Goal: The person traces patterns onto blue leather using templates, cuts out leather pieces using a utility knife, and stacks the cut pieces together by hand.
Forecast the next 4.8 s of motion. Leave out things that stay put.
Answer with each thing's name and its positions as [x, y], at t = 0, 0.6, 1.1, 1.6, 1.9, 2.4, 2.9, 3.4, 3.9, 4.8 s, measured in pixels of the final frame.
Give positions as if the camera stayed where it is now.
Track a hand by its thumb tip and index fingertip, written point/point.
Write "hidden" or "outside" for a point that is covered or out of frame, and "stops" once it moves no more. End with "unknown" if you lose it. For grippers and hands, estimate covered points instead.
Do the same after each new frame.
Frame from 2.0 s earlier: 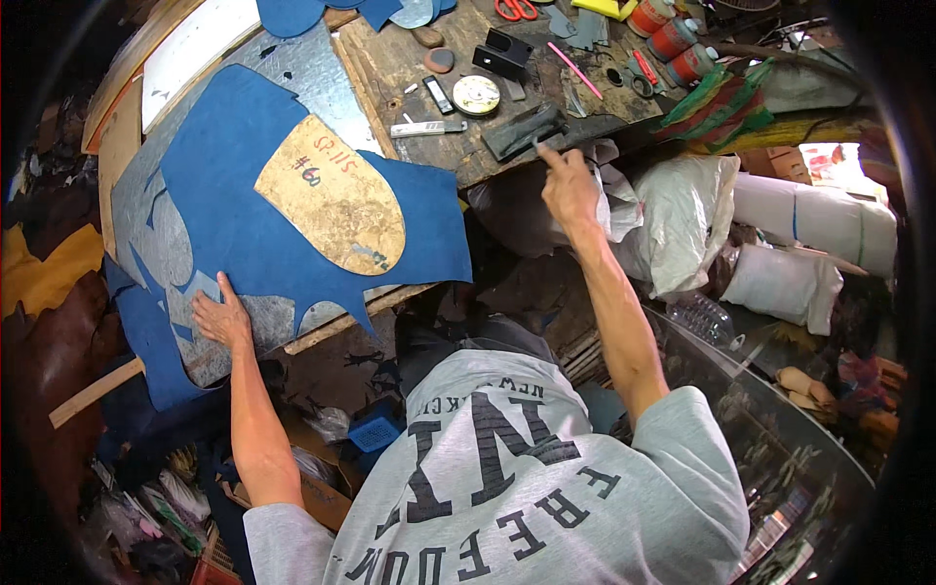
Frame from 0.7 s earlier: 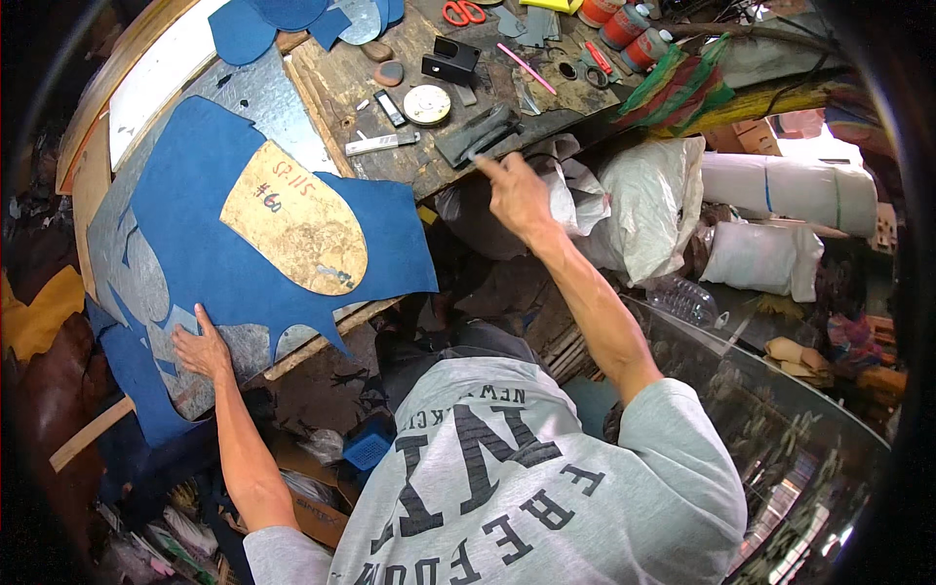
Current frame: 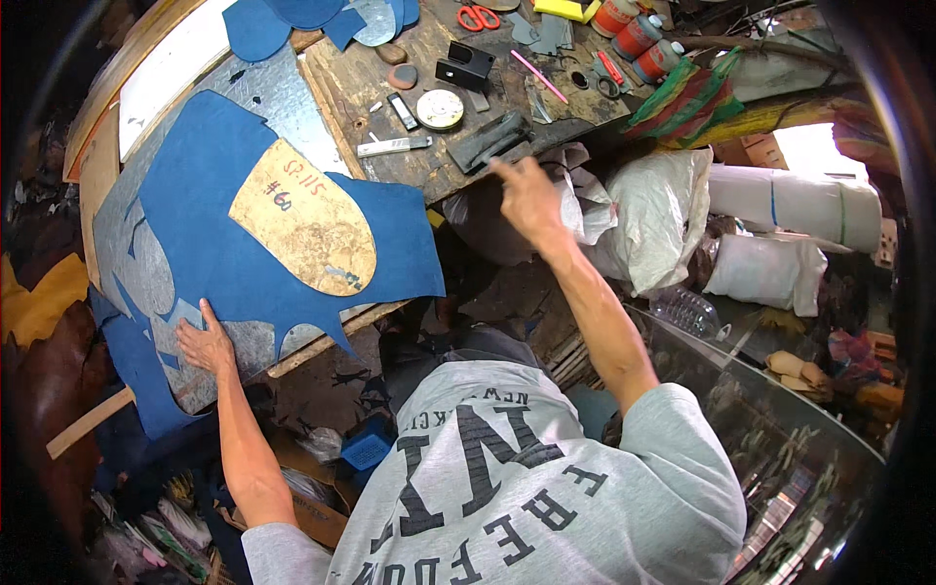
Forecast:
metal utility knife: [493, 161] [512, 152] [493, 162] [517, 152] [528, 147] [509, 174] [509, 166] [525, 164] [530, 156] [505, 181]
right hand: [523, 181]/[507, 165] [523, 179]/[507, 163] [519, 182]/[503, 164] [530, 172]/[519, 152] [528, 177]/[515, 157] [509, 187]/[504, 162] [513, 168]/[514, 148] [519, 173]/[515, 158] [526, 164]/[526, 146] [513, 182]/[512, 162]

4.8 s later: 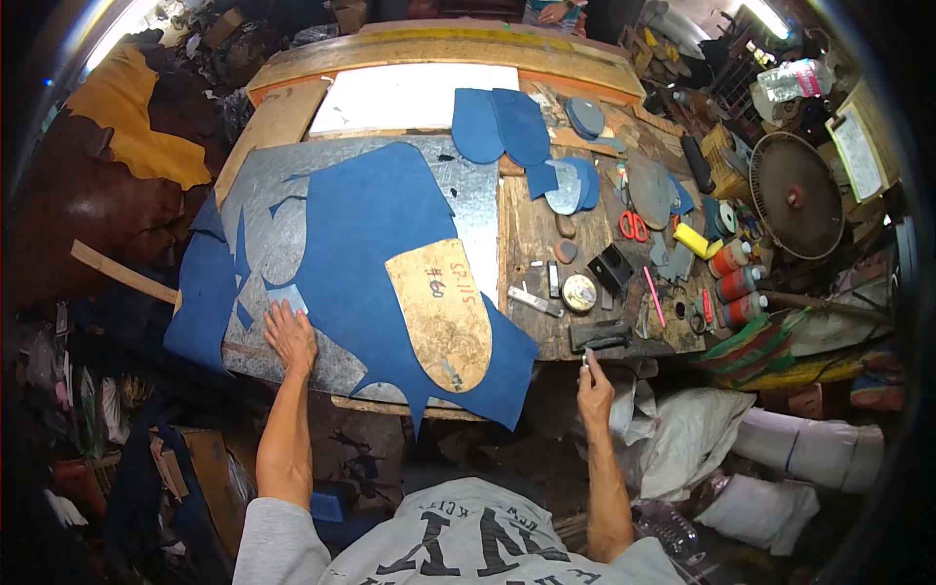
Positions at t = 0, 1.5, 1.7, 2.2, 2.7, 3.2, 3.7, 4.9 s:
metal utility knife: [586, 363] [605, 350] [597, 355] [583, 358] [583, 357] [595, 352] [610, 350] [628, 344]
right hand: [592, 366]/[598, 350] [602, 358]/[606, 345] [598, 360]/[604, 345] [586, 366]/[590, 350] [590, 361]/[593, 347] [596, 360]/[600, 344] [606, 356]/[611, 343] [623, 361]/[626, 340]

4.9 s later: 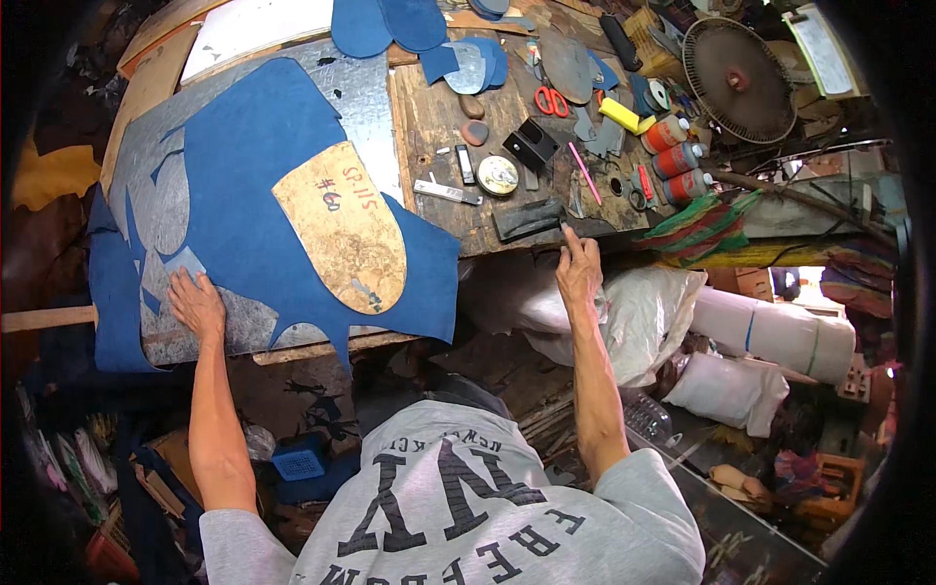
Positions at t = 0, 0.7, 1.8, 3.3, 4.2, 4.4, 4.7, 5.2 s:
metal utility knife: [565, 230] [557, 229] [545, 246] [514, 340] [500, 358] [525, 372] [523, 363] [405, 317]
right hand: [562, 249]/[562, 226] [551, 255]/[545, 233] [544, 252]/[547, 228] [515, 312]/[514, 317] [498, 330]/[500, 336] [532, 346]/[530, 347] [535, 333]/[533, 336] [414, 286]/[420, 269]

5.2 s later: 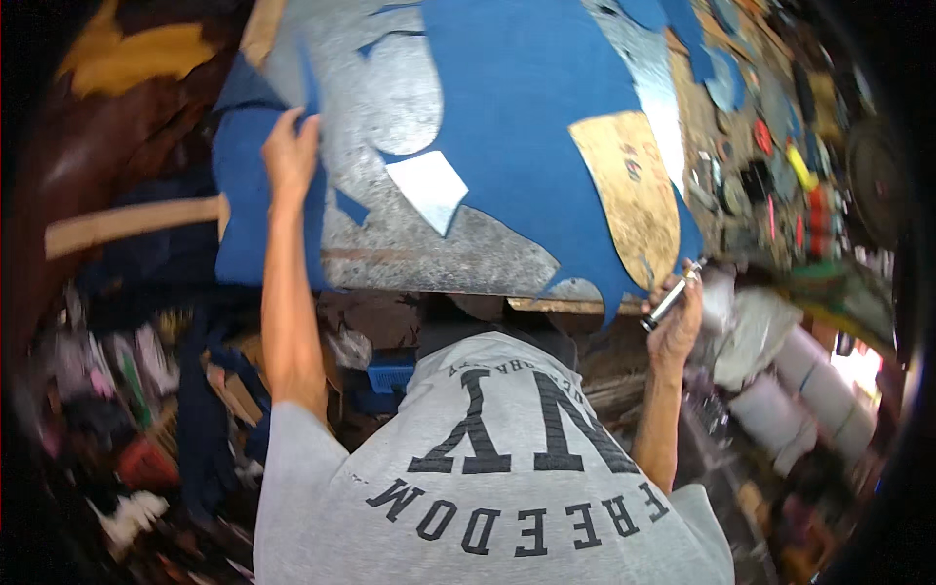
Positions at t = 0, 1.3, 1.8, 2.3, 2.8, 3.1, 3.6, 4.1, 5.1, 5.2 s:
metal utility knife: [670, 298] [551, 318] [522, 340] [490, 313] [527, 308] [517, 312] [501, 309] [528, 311] [525, 303] [510, 305]
long pointed blue leather scrap: [309, 91] [515, 284] [512, 290] [509, 268] stops
left hand: [316, 116]/[301, 111] [467, 290]/[479, 276] [468, 290]/[479, 276] [470, 266]/[473, 251] stops
right hand: [693, 280]/[687, 261] [543, 322]/[558, 311] [515, 343]/[532, 324] [486, 317]/[492, 304] [521, 310]/[533, 299] [510, 314]/[514, 306] [496, 317]/[505, 304] [520, 311]/[529, 301] [516, 312]/[525, 301] [503, 311]/[512, 300]

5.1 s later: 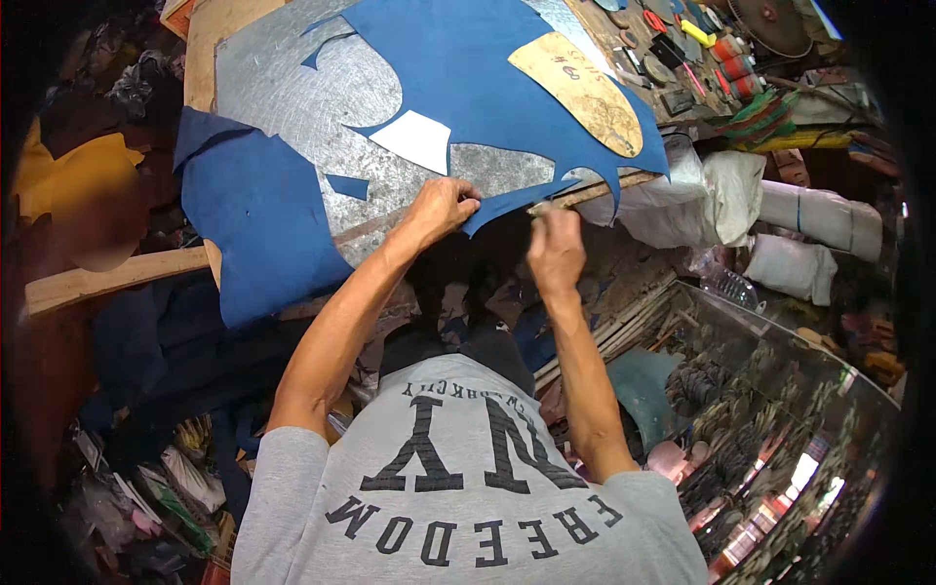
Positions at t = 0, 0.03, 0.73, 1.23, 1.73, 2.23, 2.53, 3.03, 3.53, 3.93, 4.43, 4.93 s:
metal utility knife: [538, 212] [527, 220] [508, 233] [555, 217] [512, 234] [578, 283] [534, 302] [515, 304] [529, 326] [534, 288] [388, 136] [385, 137]
long pointed blue leather scrap: [509, 202] [509, 204] [510, 203] [508, 204] [511, 202] [414, 198] [303, 158] stops
left hand: [476, 205]/[473, 198] [476, 205]/[472, 198] [476, 206]/[474, 199] [475, 205]/[472, 198] [477, 202]/[475, 195] [393, 200]/[393, 179] [287, 196]/[277, 176] [380, 230]/[382, 207] [425, 167]/[415, 159] [434, 166]/[421, 157] [435, 180]/[401, 152] [438, 178]/[403, 151]
right hand: [534, 224]/[538, 211] [522, 229]/[525, 215] [508, 238]/[510, 223] [537, 226]/[539, 219] [511, 241]/[512, 228] [585, 259]/[583, 249] [539, 277]/[536, 268] [516, 282]/[515, 272] [543, 304]/[533, 296] [533, 271]/[526, 256] [406, 132]/[391, 128] [400, 130]/[383, 130]

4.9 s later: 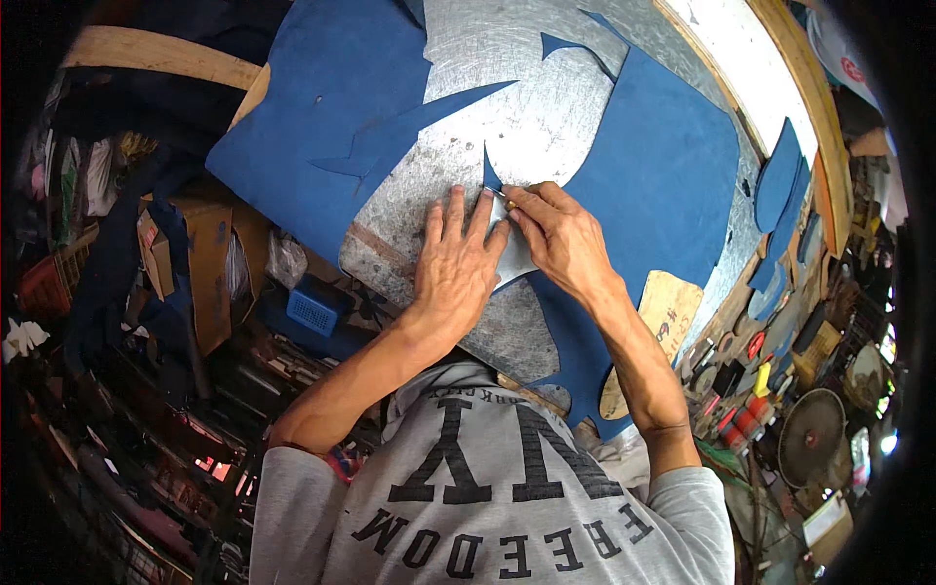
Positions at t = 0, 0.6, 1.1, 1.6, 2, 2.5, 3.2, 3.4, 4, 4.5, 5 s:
metal utility knife: [505, 199] [529, 213] [551, 220] [563, 227] [542, 244] [539, 245] [517, 285] [517, 284] [513, 282] [480, 302] [479, 338]
left hand: [491, 272]/[500, 220] [489, 267]/[504, 220] [490, 267]/[515, 222] [492, 263]/[514, 221] [499, 263]/[521, 240] [491, 266]/[520, 243] [493, 270]/[531, 259] [502, 268]/[532, 257] [503, 265]/[531, 255] [494, 267]/[532, 256] [476, 262]/[511, 249]
right hand: [520, 214]/[512, 191] [549, 228]/[538, 208] [571, 233]/[561, 216] [573, 241]/[567, 222] [544, 256]/[554, 237] [542, 260]/[550, 243] [508, 293]/[521, 287] [510, 292]/[523, 288] [512, 289]/[524, 285] [475, 306]/[489, 302] [475, 341]/[497, 337]

